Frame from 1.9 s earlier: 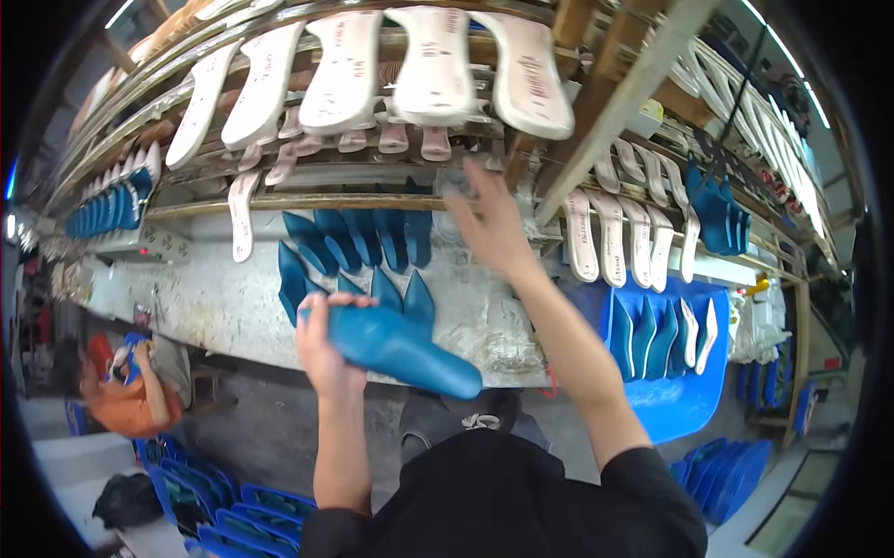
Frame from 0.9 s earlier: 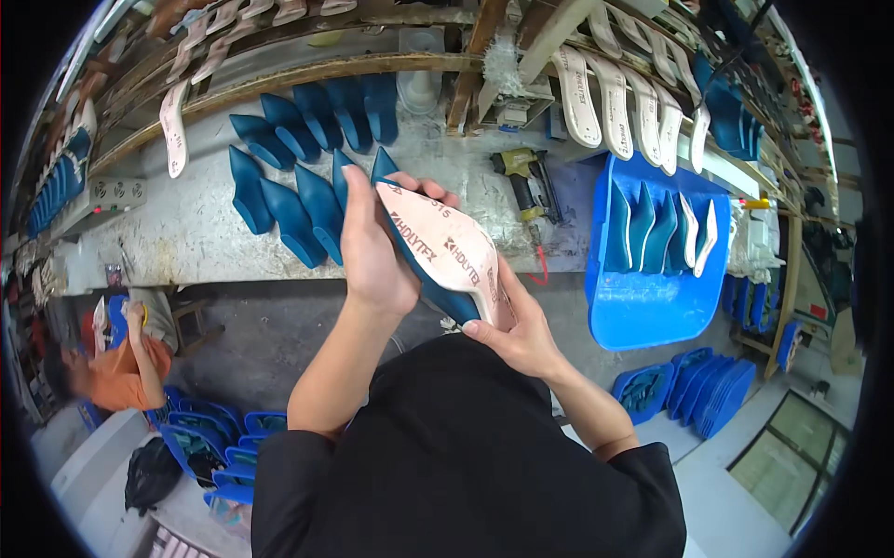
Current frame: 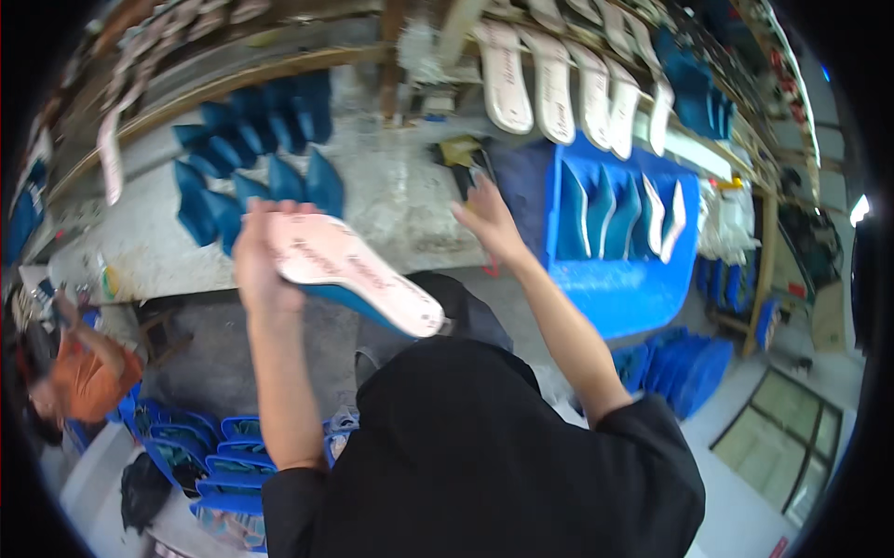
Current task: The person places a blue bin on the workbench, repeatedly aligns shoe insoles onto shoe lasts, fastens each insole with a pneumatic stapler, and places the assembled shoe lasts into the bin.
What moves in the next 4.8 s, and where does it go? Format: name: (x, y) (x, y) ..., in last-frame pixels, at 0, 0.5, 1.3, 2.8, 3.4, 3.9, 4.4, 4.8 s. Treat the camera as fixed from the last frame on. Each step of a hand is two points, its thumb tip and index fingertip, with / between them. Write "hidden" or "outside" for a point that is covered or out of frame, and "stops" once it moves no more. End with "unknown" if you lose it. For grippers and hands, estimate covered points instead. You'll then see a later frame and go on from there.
yellow pneumatic stapler: (464, 162) (445, 197) (463, 151) (468, 168) stops
teal shoe last: (349, 300) (329, 290) (324, 281) hidden hidden hidden (621, 231) (621, 231)
pale pink insole: (349, 268) (322, 257) (331, 255) hidden hidden hidden (633, 223) (633, 223)
teal shoe last: hidden hidden hidden (666, 180) (158, 279) (219, 237) (395, 302) (432, 341)
pale pink insole: hidden hidden hidden hidden hidden (239, 147) (408, 259) (437, 295)
left hand: (254, 201)/(275, 206) (245, 192)/(262, 198) (274, 172)/(283, 178) (604, 238)/(592, 207) (101, 264)/(98, 238) (159, 187)/(165, 179) (308, 176)/(376, 190) (380, 241)/(409, 243)
right hand: (455, 211)/(480, 175) (434, 204)/(428, 205) (459, 182)/(479, 154) (702, 226)/(686, 208) outside (237, 258)/(274, 172) (434, 340)/(457, 260) (451, 361)/(478, 279)

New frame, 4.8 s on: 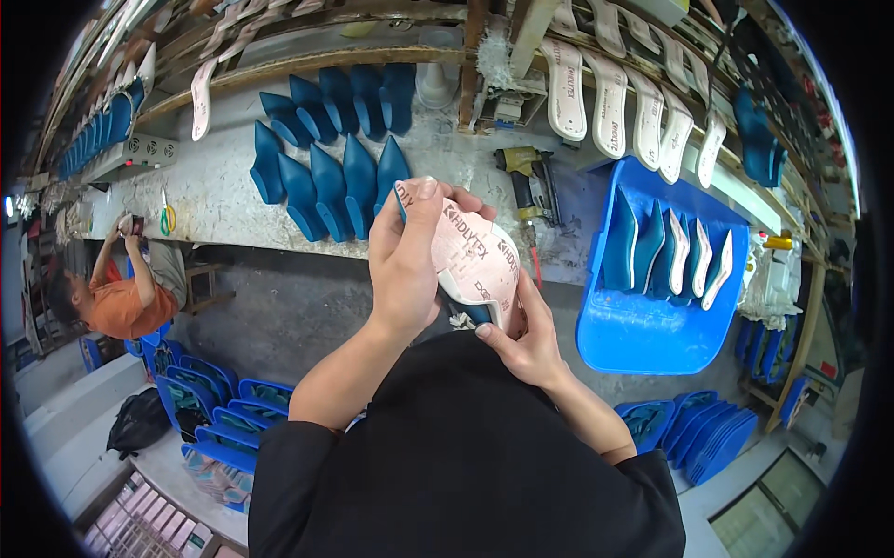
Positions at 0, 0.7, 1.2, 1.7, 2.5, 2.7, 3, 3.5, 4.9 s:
yellow pneumatic stapler: (528, 179) (525, 169) (428, 234) (526, 169) (537, 190) stops
teal shoe last: (461, 300) (377, 284) (369, 263) (385, 264) (645, 234) (642, 245) stops
pale pink insole: (472, 257) (379, 251) (367, 232) (392, 233) (656, 225) (654, 238) stops
teal shoe last: hidden hidden hidden hidden (777, 168) (777, 168) (775, 150) (503, 221) (381, 256)
left hand: (427, 182)/(451, 193) (323, 189)/(336, 192) (337, 178)/(349, 185) (351, 168)/(362, 172) (599, 251)/(587, 242) (608, 270)/(597, 253) (631, 269)/(625, 253) (466, 146)/(520, 129) (323, 142)/(364, 154)
right hand: (477, 328)/(513, 256) (511, 180)/(524, 182) (411, 253)/(407, 248) (518, 190)/(546, 164) (653, 250)/(675, 241) (742, 208)/(764, 203) (764, 141)/(767, 149) (563, 251)/(525, 244) (414, 302)/(450, 238)

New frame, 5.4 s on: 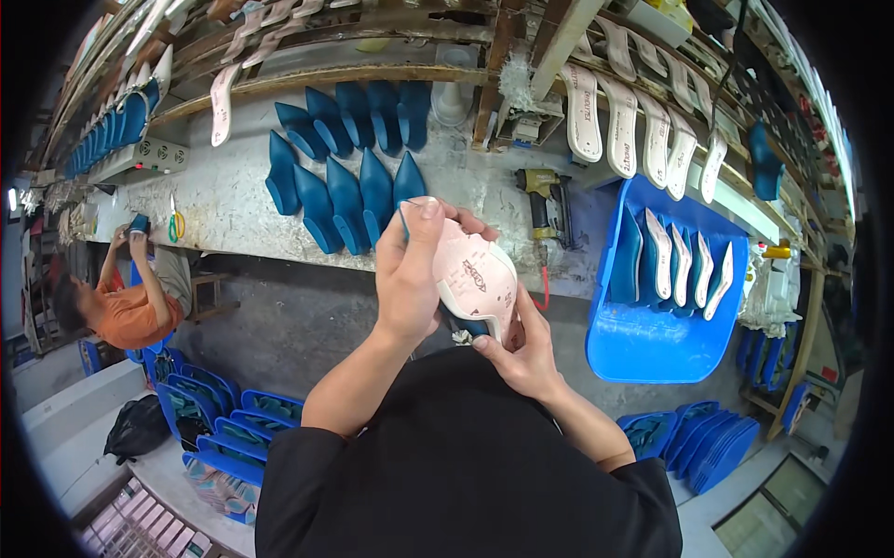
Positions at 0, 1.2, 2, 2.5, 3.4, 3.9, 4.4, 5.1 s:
yellow pneumatic stapler: (545, 199) (448, 240) (529, 195) stops
teal shoe last: (464, 318) (382, 253) (435, 257) (625, 239) hidden hidden hidden (616, 240)
pale pink insole: (472, 275) (381, 222) (445, 238) (633, 237) hidden hidden hidden (626, 235)
teal shoe last: (764, 162) (764, 162) (764, 162) (764, 162) (684, 241) (203, 211) (206, 217) (493, 291)
pale pink insole: hidden hidden hidden hidden hidden hidden (291, 40) (506, 253)
left hand: (421, 201)/(455, 214) (356, 165)/(370, 175) (404, 174)/(415, 181) (617, 236)/(606, 237) (660, 228)/(652, 188) (170, 200)/(173, 186) (181, 199)/(183, 186) (445, 177)/(497, 199)
right hand: (474, 340)/(507, 270) (430, 252)/(423, 243) (506, 247)/(515, 221) (626, 262)/(646, 258) (702, 288)/(675, 264) (270, 26)/(293, 10) (273, 47)/(316, 13) (516, 326)/(537, 271)

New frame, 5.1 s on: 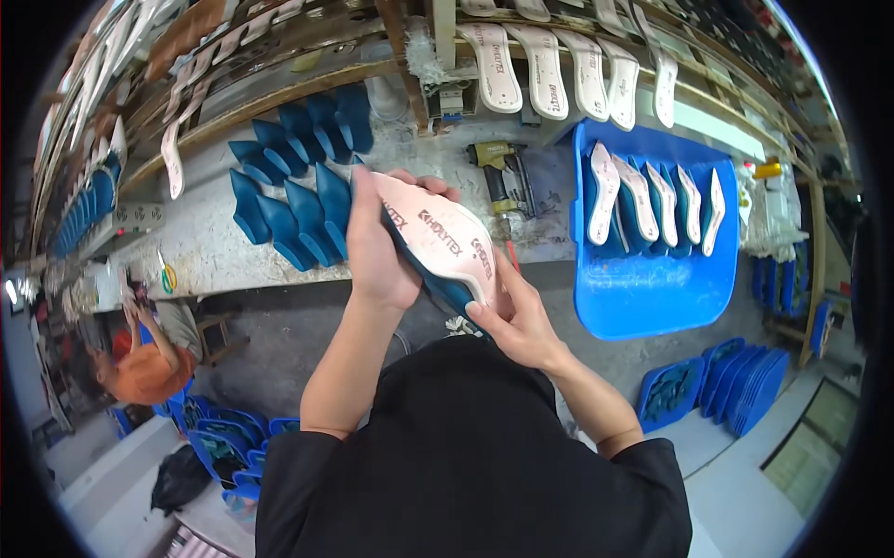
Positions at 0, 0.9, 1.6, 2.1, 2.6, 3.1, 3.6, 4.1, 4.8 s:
yellow pneumatic stapler: (500, 173) (500, 165) (426, 224) (498, 155) (503, 166) stops
teal shoe last: (430, 276) (377, 291) (359, 252) (391, 260) (569, 261) (636, 201) (632, 192) (630, 196) (627, 202)
pale pink insole: (440, 234) (380, 259) (355, 221) (383, 224) (572, 236) (648, 189) (641, 173) (642, 191) (642, 191)
teal shoe last: (369, 196) (369, 196) (369, 196) (369, 196) (369, 196) (369, 196) (369, 196) (372, 199) (296, 207)
left hand: (356, 172)/(409, 180) (312, 201)/(323, 204) (314, 171)/(328, 178) (315, 175)/(341, 174) (575, 184)/(591, 202) (597, 176)/(596, 184) (447, 248)/(445, 242) (369, 223)/(356, 202) (258, 228)/(277, 182)
right hand: (472, 309)/(490, 246) (481, 181)/(507, 165) (402, 241)/(394, 234) (483, 171)/(500, 145) (579, 256)/(594, 210) (649, 224)/(673, 207) (634, 202)/(656, 186) (170, 201)/(176, 163) (269, 256)/(305, 162)

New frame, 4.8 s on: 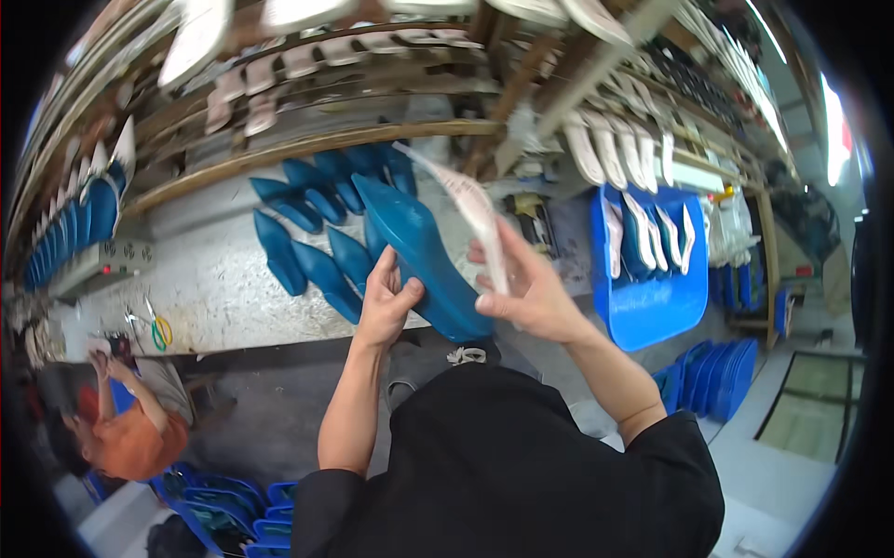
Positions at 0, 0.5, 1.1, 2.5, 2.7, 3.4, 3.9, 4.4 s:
yellow pneumatic stapler: (532, 220) (532, 220) (532, 220) (508, 280) (530, 237) stops
teal shoe last: (419, 258) (613, 281) (589, 308) (443, 321) (468, 302) (644, 276) (655, 284) (657, 293)
pale pink insole: (472, 209) (636, 288) (600, 298) (445, 299) (447, 299) (652, 267) (666, 285) (666, 300)
left hand: (425, 278)/(414, 232) (665, 240)/(654, 233) (606, 246)/(608, 250) (417, 248)/(425, 254) (415, 246)/(426, 250) (482, 72)/(488, 72) (442, 73)/(437, 79) (479, 42)/(473, 56)
right hand: (479, 304)/(492, 218) (610, 354)/(635, 283) (587, 357)/(609, 286) (512, 299)/(500, 290) (520, 241)/(520, 234) (634, 291)/(640, 274) (653, 284)/(659, 294) (647, 268)/(652, 261)

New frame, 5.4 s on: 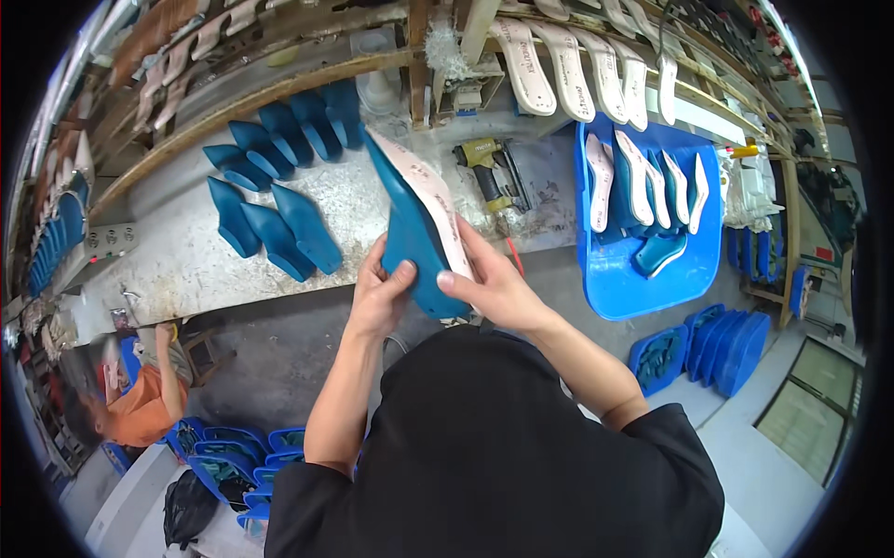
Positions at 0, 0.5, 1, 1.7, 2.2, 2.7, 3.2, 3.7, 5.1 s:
yellow pneumatic stapler: (490, 170) (490, 170) (490, 170) (482, 189) (436, 223) (480, 176) stops
teal shoe last: (415, 237) (445, 266) (454, 285) (383, 319) (340, 300) (386, 278) (653, 256) (625, 255) (634, 258)
pale pink insole: (430, 195) (576, 304) (526, 309) (334, 285) (308, 268) (408, 236) (674, 256) (639, 262) (642, 268)
teal shoe last: (307, 227) (307, 227) (307, 227) (307, 227) (307, 227) (307, 227) (307, 227) (307, 227) (427, 230)
left hand: (412, 259)/(407, 226) (484, 190)/(505, 189) (464, 216)/(470, 209) (279, 231)/(291, 230) (293, 217)/(301, 217) (331, 187)/(352, 192) (509, 177)/(509, 183) outside (423, 253)/(410, 207)
right hand: (440, 278)/(448, 212) (512, 347)/(530, 258) (494, 351)/(514, 265) (464, 191)/(462, 192) (415, 249)/(407, 238) (449, 213)/(446, 194) (638, 265)/(660, 269) (638, 262)/(665, 264) (463, 284)/(482, 211)

